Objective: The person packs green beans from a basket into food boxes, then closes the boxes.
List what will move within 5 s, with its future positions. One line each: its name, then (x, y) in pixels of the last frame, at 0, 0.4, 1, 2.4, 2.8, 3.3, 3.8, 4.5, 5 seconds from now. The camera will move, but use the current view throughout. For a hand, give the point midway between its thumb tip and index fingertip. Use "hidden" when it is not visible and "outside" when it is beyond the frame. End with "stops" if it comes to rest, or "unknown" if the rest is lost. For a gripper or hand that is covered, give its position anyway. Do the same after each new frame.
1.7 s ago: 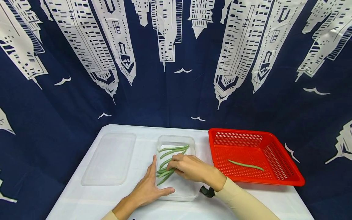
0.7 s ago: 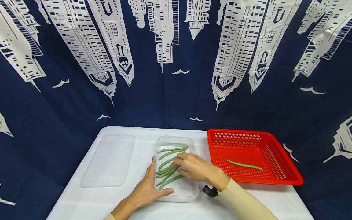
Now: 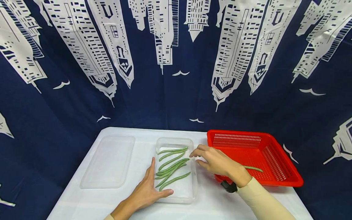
green bean: (247, 167) (247, 167) (247, 167) (243, 166) (243, 166) (243, 164) (240, 159) (233, 157) (216, 157)
right hand: (198, 160) (216, 152) (235, 157) (246, 166) (247, 166) (247, 164) (243, 160) (232, 159) (217, 158)

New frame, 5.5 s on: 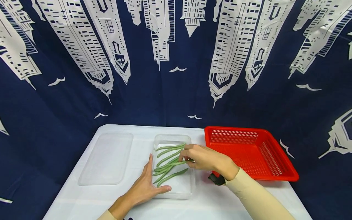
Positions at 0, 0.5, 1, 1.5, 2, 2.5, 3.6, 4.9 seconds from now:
green bean: (185, 162) (172, 172) (174, 179) (175, 187) stops
translucent plastic box lid: (107, 158) (107, 158) (107, 158) (107, 158) (107, 158) (107, 158) (108, 158) (112, 133)
left hand: (164, 169) (164, 170) (164, 170) (164, 169) (162, 167) (135, 153) (100, 154) (95, 133)
right hand: (189, 163) (176, 172) (173, 176) (175, 171) (172, 164) (151, 154) (126, 158) (139, 130)

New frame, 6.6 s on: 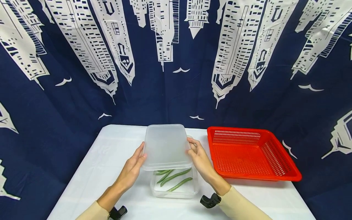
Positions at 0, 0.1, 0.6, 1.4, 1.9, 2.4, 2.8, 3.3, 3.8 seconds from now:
translucent plastic box lid: (166, 147) (169, 149) (176, 161) stops
left hand: (148, 148) (151, 150) (161, 160) (160, 165) (167, 149) (170, 140) (169, 139) (164, 135) (167, 141)
right hand: (191, 144) (192, 147) (197, 161) (199, 165) (195, 150) (191, 139) (190, 139) (192, 139) (191, 142)

